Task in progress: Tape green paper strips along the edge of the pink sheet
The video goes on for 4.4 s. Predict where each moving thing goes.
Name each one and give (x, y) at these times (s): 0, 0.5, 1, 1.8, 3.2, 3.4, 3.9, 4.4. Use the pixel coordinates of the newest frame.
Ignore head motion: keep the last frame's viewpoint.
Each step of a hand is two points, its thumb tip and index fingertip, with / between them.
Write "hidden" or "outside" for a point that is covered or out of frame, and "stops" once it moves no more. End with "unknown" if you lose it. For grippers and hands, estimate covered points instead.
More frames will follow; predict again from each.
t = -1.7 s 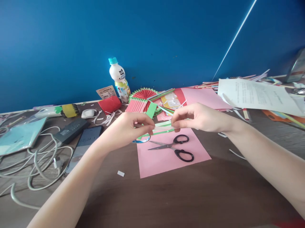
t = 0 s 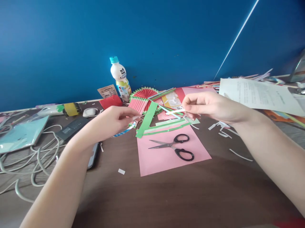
thin roll of double-sided tape: (123, 129) (115, 128) (106, 145) (123, 146) stops
white piece of tape: (176, 111) (176, 112) (178, 114) (176, 120) (178, 122) (178, 126) (178, 125) (178, 120)
left hand: (134, 121)/(139, 118) (123, 123)/(128, 103) (122, 133)/(127, 124) (161, 133)/(168, 129) (167, 139)/(173, 131) (167, 140)/(173, 133) stops
right hand: (183, 109)/(190, 114) (183, 111)/(188, 114) (185, 112)/(189, 115) (184, 119)/(187, 120) (188, 119)/(188, 120) (189, 124)/(188, 125) (189, 124)/(187, 126) (189, 117)/(190, 120)

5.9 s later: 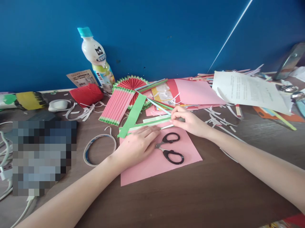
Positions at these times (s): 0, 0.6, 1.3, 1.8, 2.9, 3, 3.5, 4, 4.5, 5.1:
right hand: (171, 121)/(177, 125) (171, 121)/(177, 125) (171, 122)/(176, 125) (171, 123)/(179, 125) (171, 123)/(179, 124) (171, 123)/(179, 124) (171, 122)/(180, 124) (172, 121)/(181, 124) (173, 122)/(183, 122) (182, 112)/(184, 116)

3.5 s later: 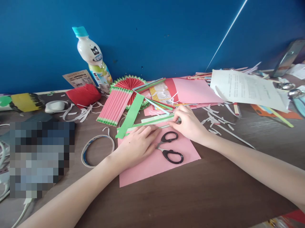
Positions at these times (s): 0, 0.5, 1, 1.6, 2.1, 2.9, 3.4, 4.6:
thin roll of double-sided tape: (98, 151) (98, 151) (98, 151) (98, 151) (98, 151) (113, 137) (148, 130) (156, 137)
left hand: (157, 142)/(163, 132) (156, 142)/(162, 132) (156, 142)/(162, 132) (157, 142)/(163, 131) (139, 121)/(149, 121) (108, 149)/(105, 156) (147, 137)/(142, 155) (159, 148)/(161, 134)
right hand: (169, 122)/(178, 123) (171, 120)/(179, 123) (171, 121)/(181, 121) (180, 111)/(182, 116) (176, 124)/(169, 128) (182, 112)/(177, 114) (175, 124)/(162, 111) (170, 134)/(170, 135)

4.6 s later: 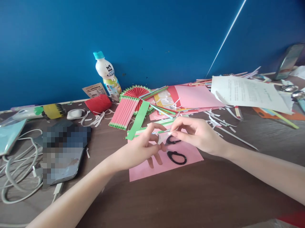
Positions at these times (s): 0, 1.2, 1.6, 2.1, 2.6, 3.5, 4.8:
thin roll of double-sided tape: (161, 137) (163, 141) (163, 143) (162, 145) (163, 143) (162, 143) (157, 140)
left hand: (164, 146)/(166, 135) (167, 140)/(167, 146) (166, 141)/(168, 150) (168, 141)/(167, 150) (166, 143)/(167, 141) (166, 143)/(170, 139) (170, 148)/(169, 140)
right hand: (173, 134)/(173, 135) (174, 138)/(173, 141) (174, 143)/(176, 149) (173, 146)/(175, 153) (175, 141)/(176, 148) (175, 146)/(176, 155) (170, 142)/(176, 138)

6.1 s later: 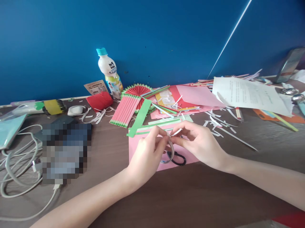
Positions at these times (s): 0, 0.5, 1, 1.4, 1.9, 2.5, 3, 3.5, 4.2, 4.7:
thin roll of double-sided tape: (165, 149) (167, 149) (167, 153) (166, 149) (164, 149) (164, 151) (164, 151) (157, 140) (127, 147) (114, 150)
white piece of tape: (176, 132) (173, 132) (174, 133) (180, 133) (178, 142) (177, 158) (177, 161) (168, 160) (171, 134) (173, 121)
left hand: (167, 137)/(165, 142) (169, 137)/(167, 144) (171, 136)/(169, 144) (169, 131)/(166, 139) (168, 133)/(166, 139) (168, 135)/(165, 141) (168, 135)/(166, 142) (161, 124)/(158, 129) (140, 138)/(144, 125) (130, 134)/(131, 130)
right hand: (171, 140)/(172, 137) (172, 140)/(173, 142) (177, 141)/(176, 148) (173, 140)/(177, 140) (177, 141)/(176, 146) (176, 150)/(174, 156) (175, 151)/(175, 159) (172, 161)/(171, 166) (171, 138)/(168, 135) (173, 130)/(175, 129)

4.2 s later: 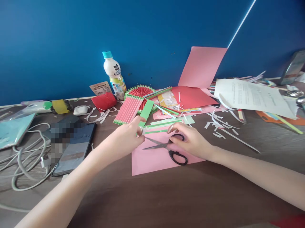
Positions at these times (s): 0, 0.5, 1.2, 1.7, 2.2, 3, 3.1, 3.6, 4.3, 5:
thin roll of double-sided tape: (131, 145) (118, 148) stops
white piece of tape: (173, 133) (175, 121) (153, 125) (151, 128) (155, 128) (156, 133) stops
left hand: (143, 137)/(147, 124) (134, 133)/(134, 130) (141, 131)/(146, 130) (139, 120)/(141, 123) (151, 127)/(149, 130) (152, 132)/(147, 136) stops
right hand: (173, 138)/(170, 135) (175, 130)/(177, 129) (161, 131)/(159, 130) (163, 133)/(161, 131) (164, 131)/(161, 131) (163, 134)/(163, 134) (163, 134)/(162, 134) (162, 136)/(163, 135) (161, 136)/(168, 132) (163, 136)/(167, 133)

